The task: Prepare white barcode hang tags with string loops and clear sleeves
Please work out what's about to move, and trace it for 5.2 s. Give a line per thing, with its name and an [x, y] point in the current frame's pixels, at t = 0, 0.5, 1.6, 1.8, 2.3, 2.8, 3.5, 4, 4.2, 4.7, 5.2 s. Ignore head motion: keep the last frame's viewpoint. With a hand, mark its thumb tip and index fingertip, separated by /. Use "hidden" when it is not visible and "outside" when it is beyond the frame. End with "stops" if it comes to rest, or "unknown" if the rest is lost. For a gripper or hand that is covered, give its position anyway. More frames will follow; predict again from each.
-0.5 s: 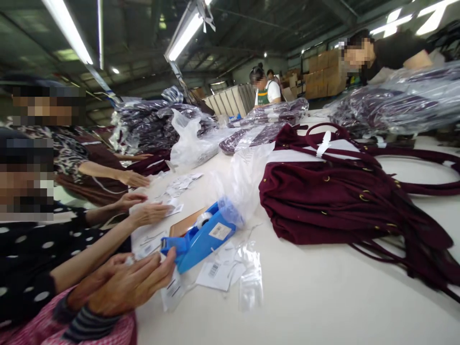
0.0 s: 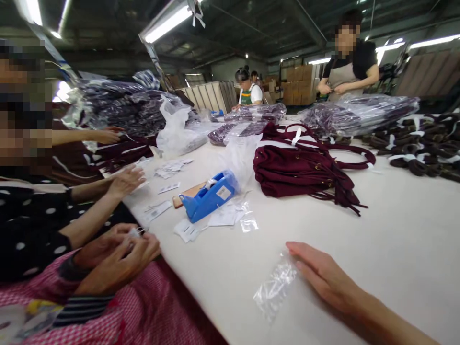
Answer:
white barcode hang tag with string: [224, 217] [224, 217] [224, 217] [218, 222] [269, 257] [268, 249] [269, 247] [267, 252] [261, 250] [262, 252] [259, 247]
right hand: [299, 265]/[287, 249] [286, 267]/[284, 271] [229, 237]/[227, 223] [223, 228]/[224, 224] [282, 256]/[279, 255] [279, 255]/[269, 245] [301, 263]/[284, 221] [287, 265]/[288, 259] [300, 262]/[282, 236] [286, 261]/[283, 262] [294, 205]/[291, 216]

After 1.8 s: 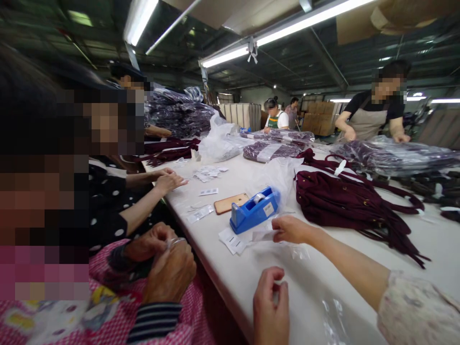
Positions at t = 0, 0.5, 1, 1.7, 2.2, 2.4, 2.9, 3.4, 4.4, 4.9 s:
white barcode hang tag with string: [267, 233] [330, 284] [330, 274] [334, 272] [335, 277] [326, 274] [331, 276] [343, 267] [352, 274] [365, 269]
left hand: [283, 283]/[285, 279] [323, 294]/[317, 258] [318, 281]/[324, 260] [320, 268]/[325, 262] [321, 266]/[323, 259] [322, 266]/[322, 259] [318, 266]/[319, 262] [332, 271]/[325, 264] [362, 277]/[361, 277] [360, 275]/[372, 285]
right hand: [277, 240]/[276, 236] [346, 286]/[343, 285] [349, 284]/[334, 270] [381, 299]/[354, 246] [370, 297]/[369, 290] [387, 298]/[359, 262] [374, 291]/[369, 292] [415, 230]/[407, 240] [430, 190]/[414, 189] [383, 270]/[381, 279]

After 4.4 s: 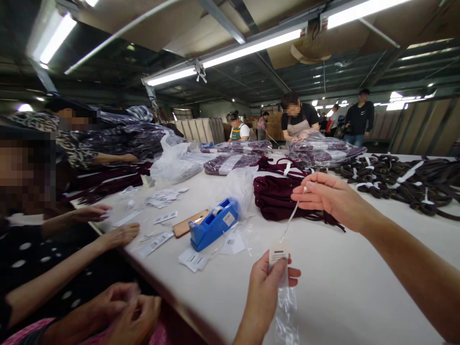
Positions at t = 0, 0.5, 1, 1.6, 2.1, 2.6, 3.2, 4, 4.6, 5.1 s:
small clear plastic sleeve: [287, 316] [287, 316] [287, 316] [292, 310] [302, 298] [313, 319] [310, 335] [308, 325] [307, 327] [301, 328]
white barcode hang tag with string: [279, 259] [300, 250] [295, 255] [309, 246] [321, 242] [326, 269] [325, 275] [328, 277] [327, 290] [309, 296]
left hand: [286, 258]/[290, 259] [293, 258]/[301, 263] [284, 256]/[294, 252] [292, 300]/[287, 301] [302, 287]/[307, 293] [317, 306]/[323, 309] [323, 311]/[325, 313] [310, 289]/[317, 309] [320, 296]/[328, 313] [308, 303]/[315, 315]
right hand: [305, 185]/[302, 185] [307, 248]/[307, 256] [308, 261]/[303, 264] [319, 254]/[315, 256] [330, 248]/[326, 252] [339, 267]/[333, 274] [338, 272]/[322, 268] [341, 274]/[323, 274] [340, 284]/[321, 287] [314, 280]/[317, 288]

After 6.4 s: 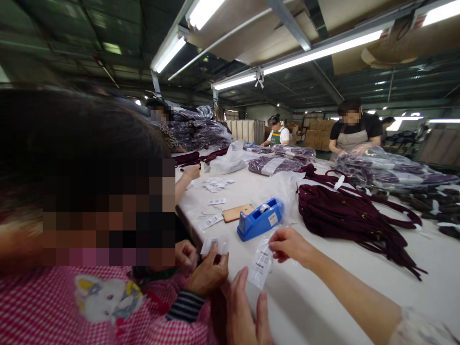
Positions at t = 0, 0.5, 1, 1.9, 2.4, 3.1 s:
small clear plastic sleeve: [260, 265] [238, 251] stops
white barcode hang tag with string: [262, 262] [240, 249] stops
white barcode hang tag with string: [276, 240] [276, 240] [276, 240] [276, 240] [286, 233] [303, 246]
left hand: [249, 284]/[245, 262] [252, 271]/[252, 258] [279, 261]/[280, 247] [247, 263]/[248, 249] [298, 239]/[268, 209] [302, 255]/[302, 252]
right hand: [268, 246]/[268, 249] [270, 229]/[270, 232] [284, 227]/[283, 222] [286, 215]/[285, 218] [294, 195]/[292, 199] [371, 220]/[369, 228]

